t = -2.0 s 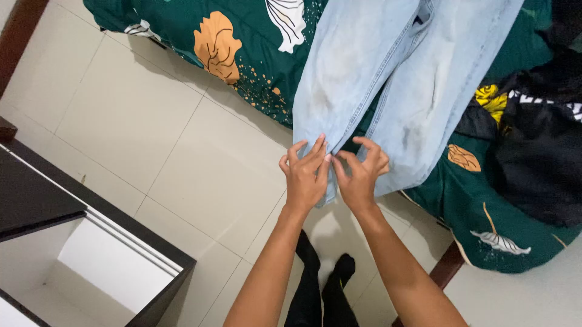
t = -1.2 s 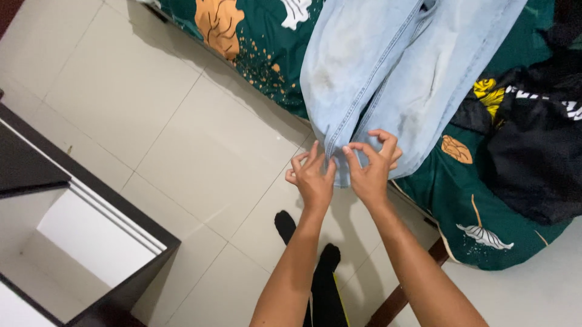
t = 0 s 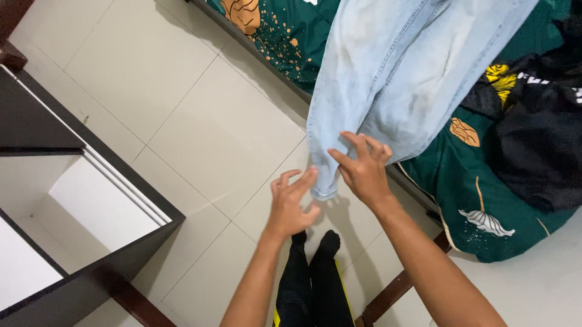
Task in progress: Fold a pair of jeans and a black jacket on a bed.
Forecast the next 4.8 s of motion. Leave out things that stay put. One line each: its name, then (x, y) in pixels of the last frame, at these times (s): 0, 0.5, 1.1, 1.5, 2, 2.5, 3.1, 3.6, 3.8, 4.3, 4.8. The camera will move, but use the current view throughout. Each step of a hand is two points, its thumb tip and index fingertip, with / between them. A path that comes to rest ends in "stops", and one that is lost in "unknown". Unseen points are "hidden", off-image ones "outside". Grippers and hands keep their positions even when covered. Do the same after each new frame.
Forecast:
light blue jeans: (400, 64) (392, 63) (378, 71) (372, 74) (365, 72) (365, 73) (372, 28) stops
left hand: (315, 208)/(316, 171) (314, 183)/(312, 163) (291, 172)/(289, 148) (255, 159)/(266, 135) (248, 154)/(269, 137) (256, 168)/(261, 160) (268, 158)/(277, 134) (288, 107)/(299, 81) (305, 62)/(318, 37) (334, 4)/outside outside
right hand: (340, 166)/(330, 154) (338, 177)/(329, 155) (322, 182)/(320, 165) (316, 188)/(325, 181) (305, 188)/(300, 170) (303, 182)/(305, 168) (350, 171)/(360, 145) (405, 130)/(425, 104) (416, 100)/(438, 71) (427, 45)/(451, 19) (422, 5)/outside

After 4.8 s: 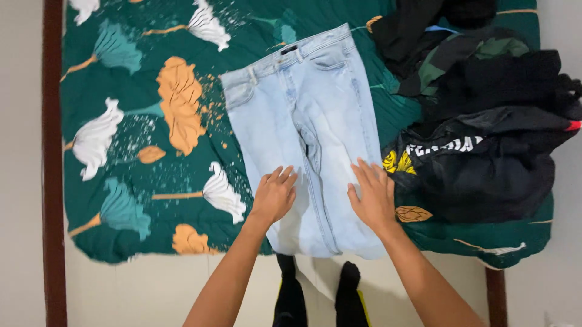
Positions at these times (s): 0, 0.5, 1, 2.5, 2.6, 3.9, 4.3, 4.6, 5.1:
light blue jeans: (309, 150) (309, 150) (309, 150) (309, 150) (309, 150) (314, 165) (315, 174) (314, 177) (325, 175)
left hand: (292, 190)/(294, 176) (302, 157)/(307, 143) (296, 162)/(299, 146) (259, 106)/(251, 90) (258, 104)/(251, 87) (268, 92)/(257, 84) (289, 91)/(276, 85) (289, 86)/(277, 86) (305, 117)/(300, 102)
right hand: (351, 187)/(354, 165) (306, 168)/(316, 150) (296, 173)/(309, 157) (310, 107)/(321, 89) (311, 105)/(321, 87) (308, 79)/(322, 56) (295, 98)/(290, 85) (299, 114)/(289, 99) (312, 105)/(284, 86)

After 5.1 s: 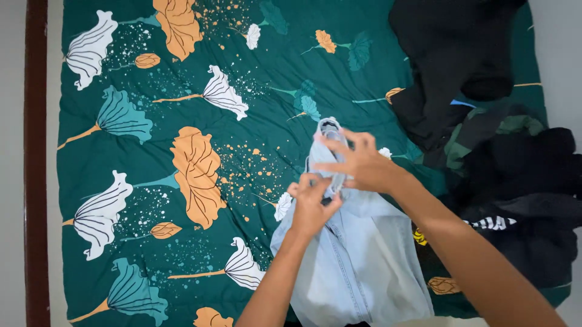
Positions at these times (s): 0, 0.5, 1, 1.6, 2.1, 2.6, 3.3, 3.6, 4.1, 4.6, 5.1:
light blue jeans: (350, 236) (369, 248) (395, 258) (410, 235) (376, 239) (394, 255) (391, 206) (391, 201) (364, 192) (303, 162) (283, 144)
left hand: (339, 198)/(333, 183) (356, 199)/(334, 181) (394, 221)/(337, 184) (378, 234)/(370, 204) (335, 214)/(337, 182) (382, 213)/(371, 175) (408, 214)/(353, 193) (420, 215)/(357, 190) (322, 207)/(317, 179) (235, 174)/(248, 144) (264, 207)/(240, 188)
right hand: (345, 185)/(316, 171) (372, 169)/(349, 154) (435, 161)/(416, 138) (549, 156)/(547, 124) (456, 193)/(517, 141) (401, 203)/(392, 185) (440, 151)/(434, 129) (439, 151)/(434, 126) (460, 163)/(446, 137) (383, 177)/(369, 154) (305, 193)/(301, 170)

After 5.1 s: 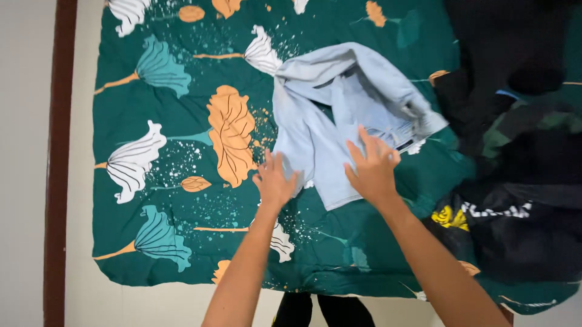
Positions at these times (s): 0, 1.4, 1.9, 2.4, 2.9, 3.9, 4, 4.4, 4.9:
light blue jeans: (336, 114) (310, 99) (324, 102) (322, 104) (305, 94) (314, 153) stops
left hand: (299, 175)/(278, 153) (205, 153)/(194, 137) (300, 185)/(295, 169) (310, 181)/(304, 178) (252, 178)/(249, 174) (331, 226)/(334, 202) (355, 241)/(360, 217) (462, 316)/(474, 287) outside
right hand: (348, 167)/(350, 143) (263, 154)/(255, 139) (320, 179)/(315, 161) (314, 201)/(317, 173) (264, 191)/(257, 176) (420, 232)/(433, 205) (454, 251)/(474, 225) outside outside

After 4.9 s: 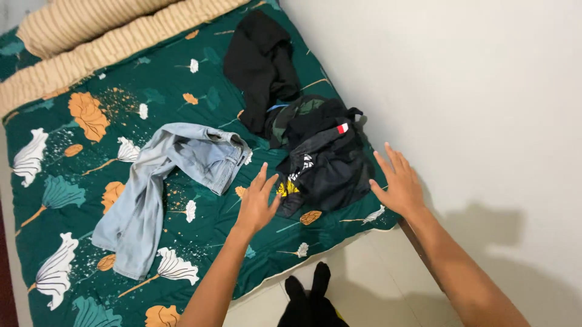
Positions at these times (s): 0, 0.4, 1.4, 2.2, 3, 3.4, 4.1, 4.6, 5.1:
pile of dark clothes with black jacket: (323, 154) (323, 154) (323, 154) (323, 154) (320, 157) (315, 153) (312, 140) stops
left hand: (279, 197)/(276, 176) (275, 207)/(272, 184) (343, 229)/(327, 207) (328, 182)/(311, 165) (330, 182)/(319, 160) (316, 162)/(313, 139) (305, 139)/(297, 113) (304, 138)/(298, 115) (304, 135)/(298, 118)
right hand: (373, 182)/(376, 152) (386, 195)/(391, 162) (429, 175)/(423, 144) (358, 142)/(348, 122) (338, 173)/(326, 147) (331, 157)/(318, 135) (318, 135)/(302, 112) (314, 132)/(303, 114) (313, 128)/(302, 114)

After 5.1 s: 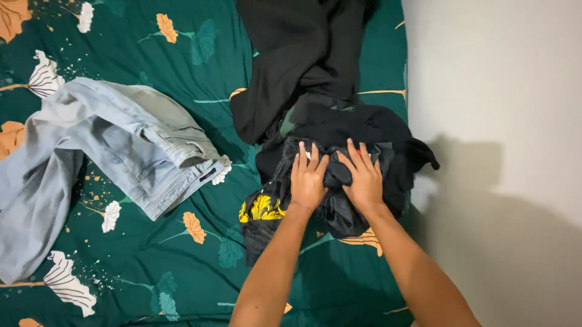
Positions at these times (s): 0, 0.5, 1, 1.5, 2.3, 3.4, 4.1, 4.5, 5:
pile of dark clothes with black jacket: (336, 168) (332, 118) (326, 103) (325, 109) (322, 89) (328, 83) (327, 90) (325, 90) (321, 88)
left hand: (324, 186)/(327, 155) (328, 130)/(336, 89) (331, 118)/(327, 73) (319, 196)/(326, 138) (309, 110)/(328, 85) (316, 80)/(317, 57) (314, 83)/(316, 62) stops
right hand: (344, 184)/(337, 153) (356, 129)/(353, 88) (342, 110)/(353, 70) (332, 188)/(344, 137) (346, 118)/(342, 85) (330, 99)/(336, 66) (319, 92)/(336, 59) (317, 92)/(335, 59) (315, 94)/(331, 59)

